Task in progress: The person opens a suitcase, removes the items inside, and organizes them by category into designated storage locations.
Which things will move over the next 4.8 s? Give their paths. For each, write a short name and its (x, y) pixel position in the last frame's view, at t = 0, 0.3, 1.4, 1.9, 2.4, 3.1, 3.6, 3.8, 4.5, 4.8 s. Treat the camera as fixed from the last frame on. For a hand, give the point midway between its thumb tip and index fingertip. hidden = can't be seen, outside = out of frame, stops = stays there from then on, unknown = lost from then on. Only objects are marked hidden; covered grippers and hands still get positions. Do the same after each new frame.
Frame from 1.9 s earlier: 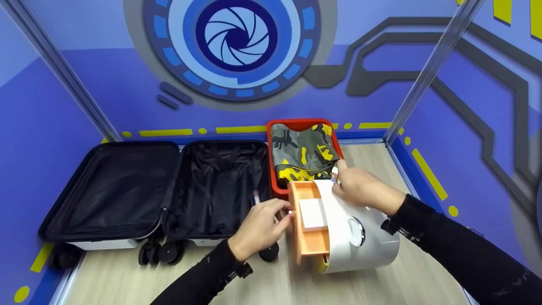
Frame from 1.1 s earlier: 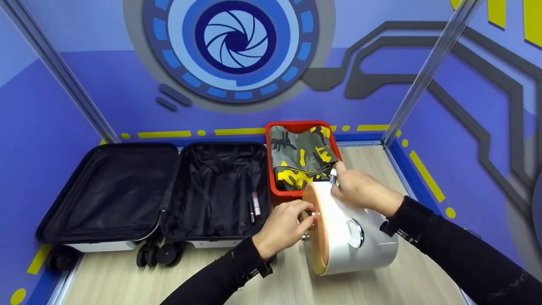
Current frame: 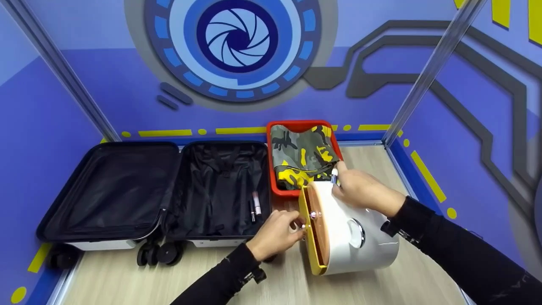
pink lip gloss tube: (257, 202) (257, 202) (257, 202) (257, 202) hidden hidden (257, 181) (263, 169) hidden hidden
left hand: (308, 231) (295, 231) (272, 201) (263, 195) (262, 203) (261, 204) (264, 188) (273, 176) (306, 207) (303, 215)

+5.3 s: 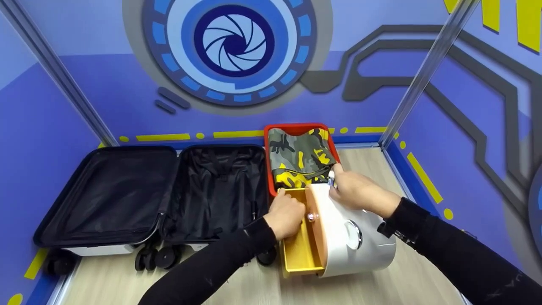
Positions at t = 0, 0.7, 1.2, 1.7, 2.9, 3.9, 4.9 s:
left hand: (298, 222) (279, 232) (289, 233) (309, 231) (308, 231) (303, 244) (302, 244)

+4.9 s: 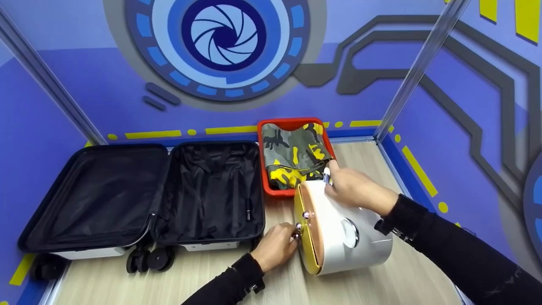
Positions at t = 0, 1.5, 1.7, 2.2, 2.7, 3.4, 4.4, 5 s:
left hand: (298, 241) (299, 240) (300, 239) (299, 238) (295, 244) (278, 244) (258, 200) (254, 208)

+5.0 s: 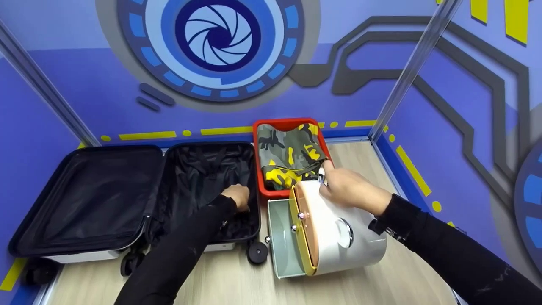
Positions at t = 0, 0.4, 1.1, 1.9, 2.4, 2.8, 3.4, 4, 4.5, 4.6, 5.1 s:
black cosmetic tube: (247, 204) (248, 200) (280, 197) (287, 226) (289, 243) (289, 243) hidden hidden hidden hidden hidden
left hand: (250, 208) (248, 208) (277, 212) (285, 236) (269, 239) (273, 242) (294, 241) (296, 231) (301, 231) (302, 231) (271, 226)

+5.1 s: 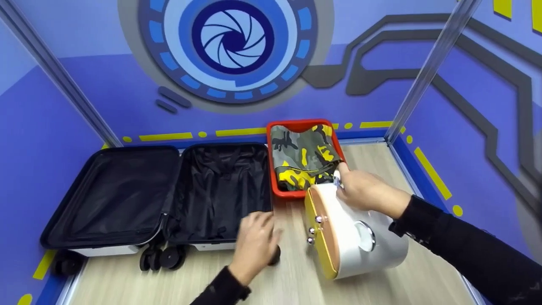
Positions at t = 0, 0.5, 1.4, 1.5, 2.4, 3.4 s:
white cosmetics organizer with colored drawers: (355, 230) (364, 233) (384, 232) (386, 231) (394, 182) (381, 148)
left hand: (283, 227) (242, 244) stops
right hand: (342, 185) (352, 186) (369, 191) (371, 190) (393, 165) (380, 131)

